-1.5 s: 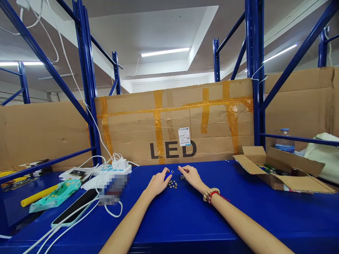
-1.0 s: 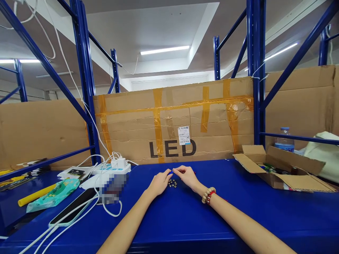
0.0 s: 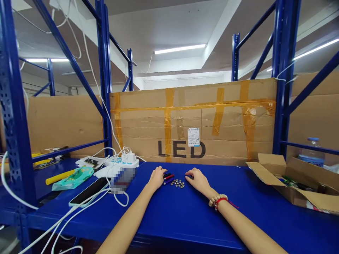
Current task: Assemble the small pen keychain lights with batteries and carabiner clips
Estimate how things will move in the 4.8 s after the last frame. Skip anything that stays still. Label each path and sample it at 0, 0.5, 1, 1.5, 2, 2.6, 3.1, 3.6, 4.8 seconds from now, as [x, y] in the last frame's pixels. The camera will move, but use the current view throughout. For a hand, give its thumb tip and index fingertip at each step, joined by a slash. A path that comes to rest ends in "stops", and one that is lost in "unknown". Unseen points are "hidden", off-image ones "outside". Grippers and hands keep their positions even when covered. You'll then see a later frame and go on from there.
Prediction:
left hand: [163, 173]/[168, 171] [174, 180]/[174, 172] [163, 176]/[165, 172] [168, 172]/[170, 174] [167, 173]/[170, 175] [174, 182]/[177, 182] [171, 177]/[174, 177] [162, 177]/[162, 173] [173, 175]/[175, 175]
right hand: [187, 176]/[185, 175] [186, 176]/[184, 174] [185, 177]/[182, 176] [173, 188]/[167, 186] [179, 182]/[175, 183] [182, 180]/[179, 177] [180, 181]/[175, 181] [181, 181]/[179, 182] [178, 171]/[178, 174]

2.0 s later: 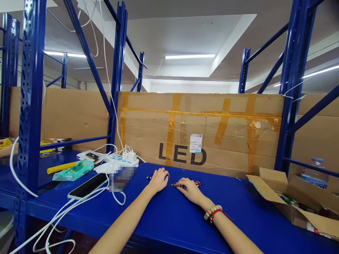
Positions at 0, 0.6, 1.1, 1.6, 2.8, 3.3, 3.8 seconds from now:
left hand: [167, 176]/[170, 179] [173, 186]/[175, 187] [170, 180]/[173, 181] [161, 179]/[161, 176] [172, 179]/[175, 179] [175, 181]/[177, 182] [176, 182]/[176, 181]
right hand: [177, 187]/[174, 187] [181, 185]/[178, 181] [179, 186]/[174, 185] [180, 185]/[178, 186] [178, 176]/[178, 178] stops

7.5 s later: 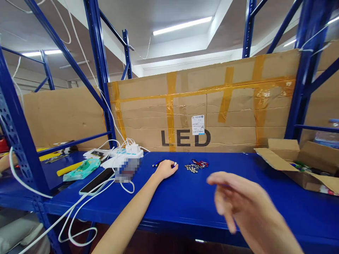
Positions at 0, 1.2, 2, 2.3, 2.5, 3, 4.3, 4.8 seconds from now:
right hand: [223, 191]/[208, 185] [174, 184]/[175, 188] [176, 163]/[175, 165] [170, 169]/[171, 172] [170, 170]/[172, 174] [184, 157]/[183, 160] [185, 166]/[190, 169] [188, 169]/[185, 169]

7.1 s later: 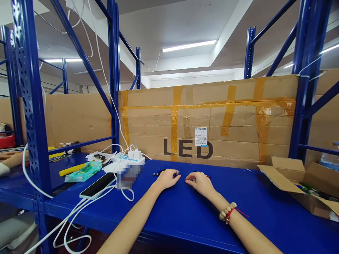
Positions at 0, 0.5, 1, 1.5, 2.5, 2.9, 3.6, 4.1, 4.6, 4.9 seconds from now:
right hand: [187, 181]/[185, 181] [184, 174]/[182, 175] [183, 176]/[182, 176] [187, 182]/[185, 176] [188, 181]/[185, 182] [188, 172]/[187, 174] [185, 169]/[185, 170] [185, 171]/[183, 172] [183, 172]/[182, 174] [202, 161]/[199, 162]

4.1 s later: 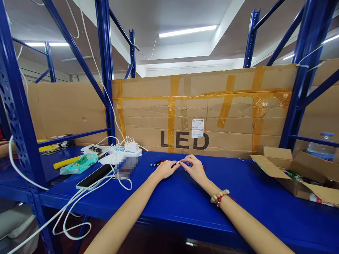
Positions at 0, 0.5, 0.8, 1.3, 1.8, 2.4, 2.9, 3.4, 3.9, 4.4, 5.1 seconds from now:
light end cap with carabiner clip: hidden hidden hidden [193, 164] [193, 164] [191, 163] [188, 162] [185, 164] stops
right hand: [181, 161]/[179, 162] [179, 162]/[178, 164] [198, 152]/[195, 153] [194, 165]/[194, 168] [194, 165]/[193, 167] [194, 165]/[192, 165] [188, 162]/[186, 162] [185, 163]/[184, 165] stops

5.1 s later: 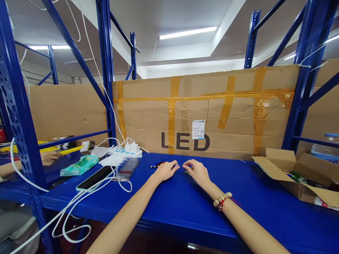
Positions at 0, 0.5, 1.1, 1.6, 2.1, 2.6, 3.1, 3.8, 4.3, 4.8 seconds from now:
blue pen keychain light: [175, 167] [177, 165] [182, 170] [182, 164] [183, 165] [182, 165] [181, 164] [181, 164] [182, 167] [182, 171]
left hand: [179, 166]/[178, 168] [181, 165]/[180, 167] [183, 171]/[181, 172] [183, 165]/[185, 165] [184, 166]/[185, 166] [183, 166]/[185, 167] [182, 166]/[183, 166] [181, 166]/[182, 166] [182, 169]/[183, 170] [183, 173]/[185, 173]
right hand: [185, 165]/[183, 167] [182, 161]/[181, 163] [183, 168]/[185, 173] [183, 161]/[186, 169] [184, 162]/[187, 169] [183, 164]/[186, 168] [183, 164]/[183, 163] [184, 164]/[182, 163] [187, 165]/[183, 167] [186, 169]/[186, 171]

